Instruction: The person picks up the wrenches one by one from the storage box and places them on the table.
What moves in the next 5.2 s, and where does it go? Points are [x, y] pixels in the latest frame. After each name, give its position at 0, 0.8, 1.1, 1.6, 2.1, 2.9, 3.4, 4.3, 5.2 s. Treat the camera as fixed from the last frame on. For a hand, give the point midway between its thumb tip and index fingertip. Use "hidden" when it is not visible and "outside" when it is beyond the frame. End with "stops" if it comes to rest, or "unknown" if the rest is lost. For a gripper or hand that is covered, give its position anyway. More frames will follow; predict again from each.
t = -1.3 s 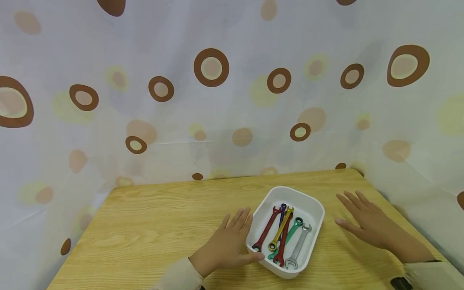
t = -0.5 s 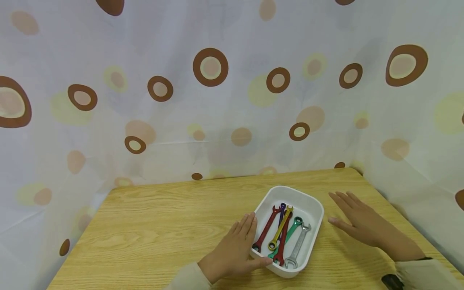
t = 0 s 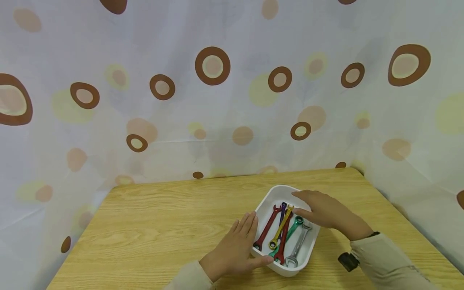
orange-red ratchet wrench: [268, 228] [268, 228] [268, 228] [268, 230] [271, 232] [267, 229] [272, 223] [287, 205] [349, 236]
right hand: [295, 200] [271, 216] [269, 221] [272, 230] [277, 232] [273, 227] [279, 221] [291, 206] [343, 227]

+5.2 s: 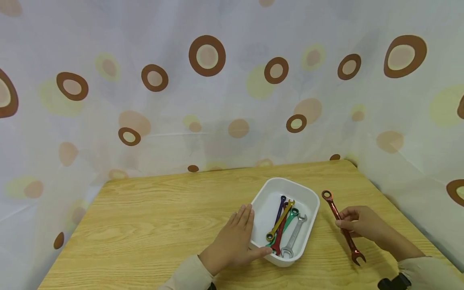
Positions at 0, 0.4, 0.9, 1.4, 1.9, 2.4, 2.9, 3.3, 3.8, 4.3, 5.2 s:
orange-red ratchet wrench: [343, 226] [345, 249] [341, 254] [341, 264] [341, 266] [340, 265] [341, 266] stops
right hand: [337, 218] [339, 240] [336, 247] [336, 256] [337, 256] [338, 256] [337, 256] [332, 236] [311, 208] [285, 212] [279, 222]

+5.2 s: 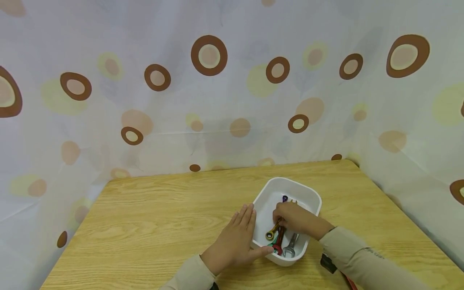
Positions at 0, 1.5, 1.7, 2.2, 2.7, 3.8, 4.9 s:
gold ratchet wrench: [279, 222] [280, 222] [282, 217] [300, 203] [344, 222] [353, 256] [355, 258]
right hand: [280, 222] [281, 221] [283, 215] [298, 202] [333, 212] [345, 241] [347, 242]

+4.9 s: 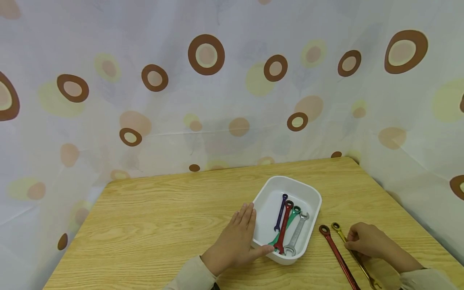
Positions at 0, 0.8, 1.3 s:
right hand: [347, 240] [346, 237] [327, 209]

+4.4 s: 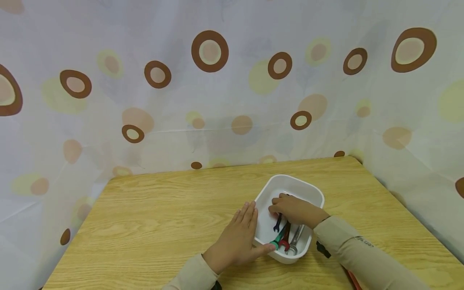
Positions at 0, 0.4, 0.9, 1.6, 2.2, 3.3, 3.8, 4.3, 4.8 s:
purple ratchet wrench: [281, 213] [283, 214] [281, 213] [287, 202] [316, 189] [368, 245] stops
right hand: [283, 213] [285, 213] [284, 213] [280, 204] [312, 187] [358, 232] stops

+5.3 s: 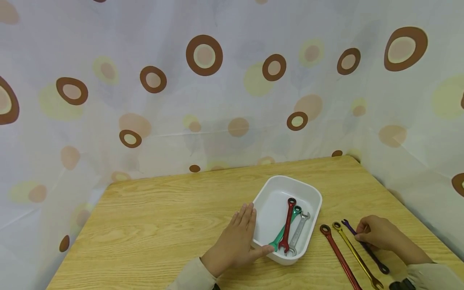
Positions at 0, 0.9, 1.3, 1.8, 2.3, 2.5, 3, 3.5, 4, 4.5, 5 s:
crimson ratchet wrench: [288, 226] [288, 226] [288, 226] [288, 226] [287, 225] [286, 225] [286, 225] [286, 225] [285, 223] [281, 213] [292, 199]
right hand: [356, 232] [340, 214] [305, 207] [286, 219] [290, 221] [290, 221] [290, 220] [290, 219] [287, 221] [281, 214] [288, 201]

